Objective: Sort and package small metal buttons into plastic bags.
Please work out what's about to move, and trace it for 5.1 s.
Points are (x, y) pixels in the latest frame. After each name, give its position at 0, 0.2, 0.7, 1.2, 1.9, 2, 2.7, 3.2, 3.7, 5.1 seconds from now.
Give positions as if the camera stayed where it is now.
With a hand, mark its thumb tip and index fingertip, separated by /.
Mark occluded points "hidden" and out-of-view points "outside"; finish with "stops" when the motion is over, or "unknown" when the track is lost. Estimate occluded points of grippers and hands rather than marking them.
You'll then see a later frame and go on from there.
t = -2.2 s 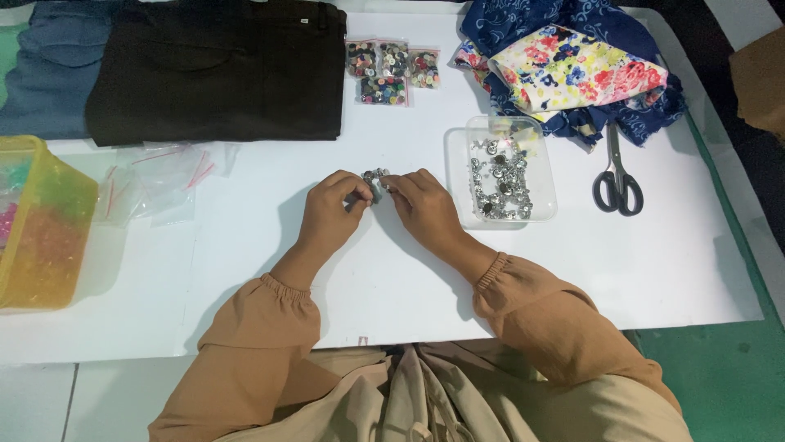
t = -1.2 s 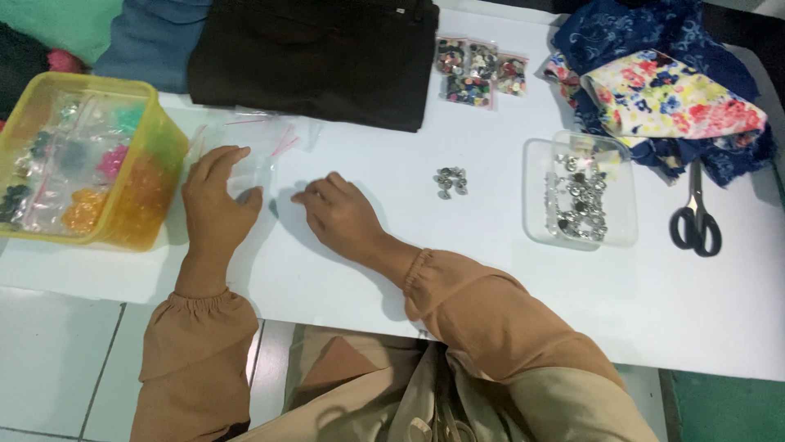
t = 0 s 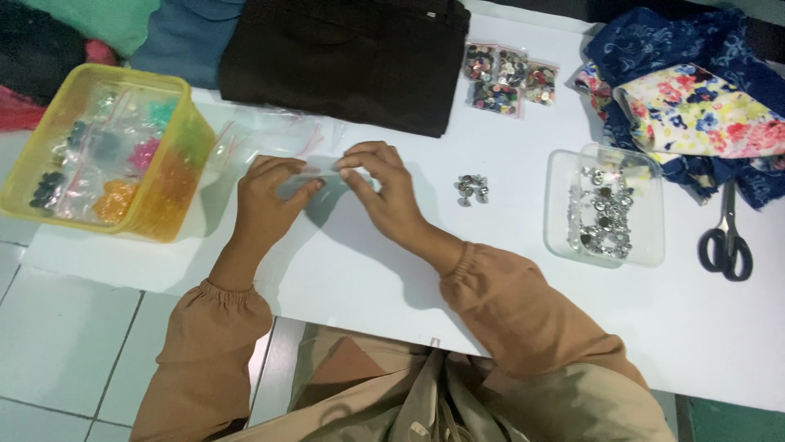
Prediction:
small clear zip bag: (314, 176) (377, 167) (466, 119) (459, 145) (471, 165) (472, 165) (466, 166) (463, 157) (461, 158) (460, 163)
left hand: (320, 182)/(308, 173) (364, 170)/(359, 164) (454, 115)/(445, 111) (454, 142)/(453, 144) (462, 163)/(474, 152) (473, 177)/(485, 145) (475, 174)/(482, 137) (479, 164)/(471, 131) (476, 165)/(470, 135) (478, 172)/(475, 138)
right hand: (345, 169)/(338, 166) (411, 160)/(400, 158) (510, 128)/(516, 104) (481, 151)/(475, 144) (479, 157)/(479, 149) (483, 160)/(481, 151) (478, 159)/(480, 148) (492, 177)/(485, 166) (486, 182)/(478, 167) (484, 157)/(476, 143)

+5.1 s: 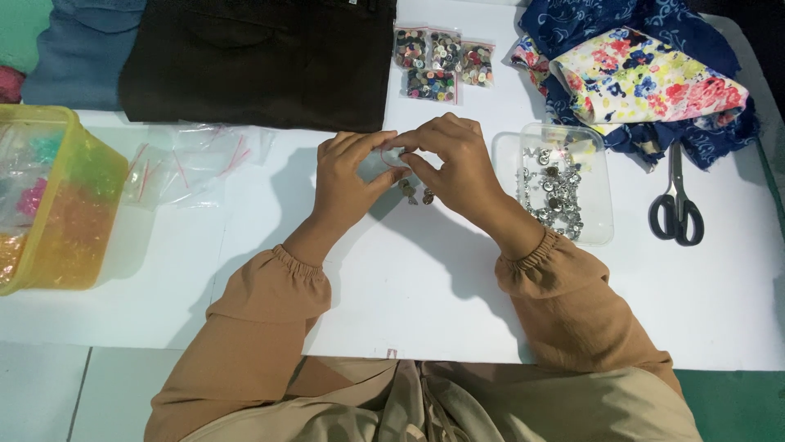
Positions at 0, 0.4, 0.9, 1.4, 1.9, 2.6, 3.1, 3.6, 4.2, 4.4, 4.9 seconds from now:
bunch of silver metal buttons: (416, 193) (416, 193) (417, 191) (413, 193) (413, 193) (413, 193) (411, 193) (412, 194) (404, 159) hidden hidden
left hand: (406, 170)/(396, 136) (404, 166)/(391, 133) (404, 167)/(393, 136) (405, 168)/(394, 137) (410, 177)/(402, 143) (400, 165)/(385, 133) (402, 167)/(388, 134) (403, 168)/(390, 135) (410, 178)/(402, 145) (413, 180)/(401, 150) (398, 159)/(382, 130)
right hand: (406, 155)/(392, 143) (437, 152)/(422, 146) (438, 194)/(421, 188) (438, 186)/(431, 183) (420, 161)/(412, 147) (433, 177)/(423, 169) (415, 209)/(412, 197) (420, 205)/(413, 203) (408, 164)/(402, 152) (410, 159)/(403, 145) (419, 172)/(410, 154)

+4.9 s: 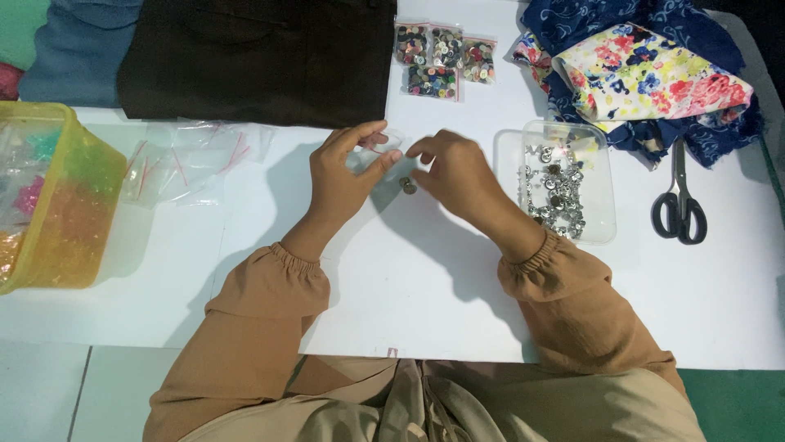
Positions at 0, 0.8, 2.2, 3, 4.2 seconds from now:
small clear zip bag: (377, 149) (378, 147) (397, 163) (405, 169) (195, 241)
bunch of silver metal buttons: hidden hidden hidden (400, 197) (194, 259)
left hand: (399, 156)/(384, 127) (399, 157)/(385, 117) (409, 158)/(417, 154) (408, 179)/(409, 159) (212, 253)/(198, 241)
right hand: (420, 170)/(412, 152) (427, 160)/(420, 151) (410, 160)/(407, 153) (420, 151)/(417, 127) (184, 221)/(187, 209)

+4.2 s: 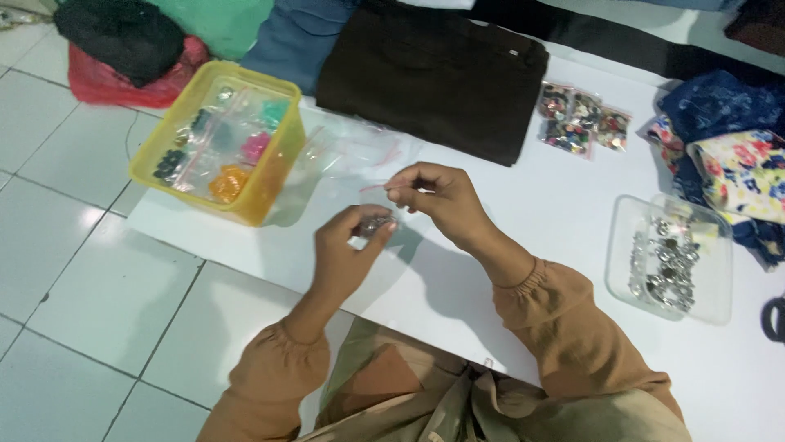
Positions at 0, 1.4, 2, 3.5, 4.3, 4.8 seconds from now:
small clear zip bag: (375, 212) (223, 98) (223, 98) hidden hidden hidden
bunch of silver metal buttons: (373, 226) (223, 98) (223, 98) hidden hidden hidden
dark round metal button: hidden hidden hidden hidden (659, 232) (562, 221)
dark round metal button: hidden hidden hidden (670, 266) (693, 246) (566, 245)
left hand: (394, 225)/(387, 213) (184, 92)/(210, 63) (482, 171)/(498, 168) (653, 250)/(664, 254) (658, 233)/(666, 230) (561, 223)/(570, 220)
right hand: (389, 193)/(390, 185) (272, 85)/(251, 85) (527, 217)/(516, 208) (684, 276)/(685, 269) (713, 251)/(715, 246) (582, 252)/(584, 249)

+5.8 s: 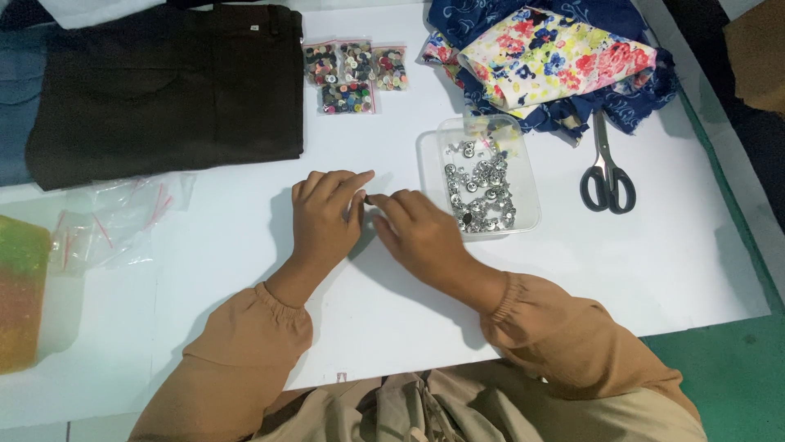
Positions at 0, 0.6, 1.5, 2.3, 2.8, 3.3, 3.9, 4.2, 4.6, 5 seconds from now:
dark round metal button: hidden hidden hidden (399, 188) (362, 207) stops
dark round metal button: hidden hidden (490, 163) (452, 176) (378, 211) (372, 202) (375, 203) stops
left hand: (358, 190)/(369, 175) (476, 196)/(480, 190) (475, 180)/(476, 180) (404, 197)/(402, 183) (360, 206)/(352, 211) (355, 201)/(356, 196) (361, 202)/(366, 191) (447, 215)/(453, 208) (468, 218)/(479, 218) (471, 214)/(476, 216)
right hand: (379, 216)/(376, 201) (502, 191)/(498, 186) (502, 167)/(501, 159) (456, 172)/(453, 162) (383, 213)/(376, 207) (382, 204)/(375, 198) (390, 204)/(388, 207) (490, 134)/(485, 128) (485, 156)/(481, 149) (485, 157)/(482, 150)

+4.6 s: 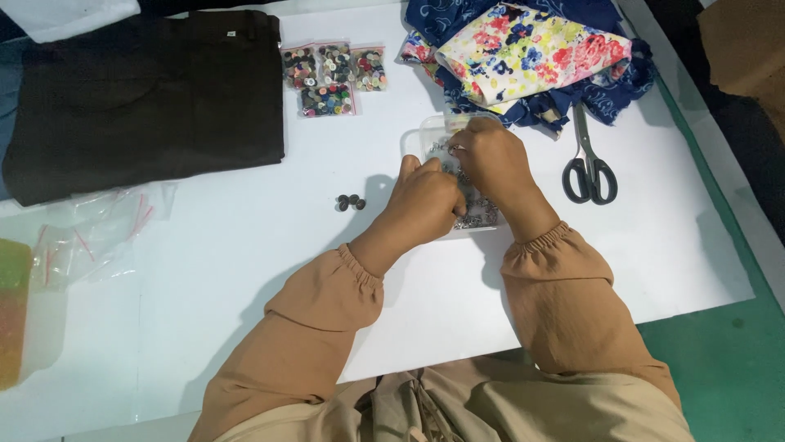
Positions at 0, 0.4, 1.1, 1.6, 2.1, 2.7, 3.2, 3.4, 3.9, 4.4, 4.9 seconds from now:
dark round metal button: (451, 215) (457, 214) (383, 176) (330, 206) (338, 210) (342, 213) stops
dark round metal button: hidden (451, 148) (423, 148) (353, 210) (355, 210) (358, 210) (363, 210) (365, 210) (365, 210) (365, 210) hidden
left hand: (446, 215)/(457, 214) (449, 211)/(454, 213) (379, 179)/(382, 171) (324, 216)/(328, 204) (330, 219)/(333, 206) (328, 217)/(330, 202) (324, 210)/(326, 195) (342, 209)/(347, 197) (430, 165)/(435, 161) (427, 165)/(431, 165) (450, 141)/(447, 143)
right hand: (462, 153)/(458, 146) (461, 153)/(457, 146) (421, 155)/(417, 133) (361, 214)/(354, 209) (363, 212)/(354, 209) (366, 210)/(357, 203) (345, 229)/(342, 231) (408, 165)/(403, 172) (466, 144)/(461, 137) (467, 151)/(466, 144) (467, 153)/(464, 143)

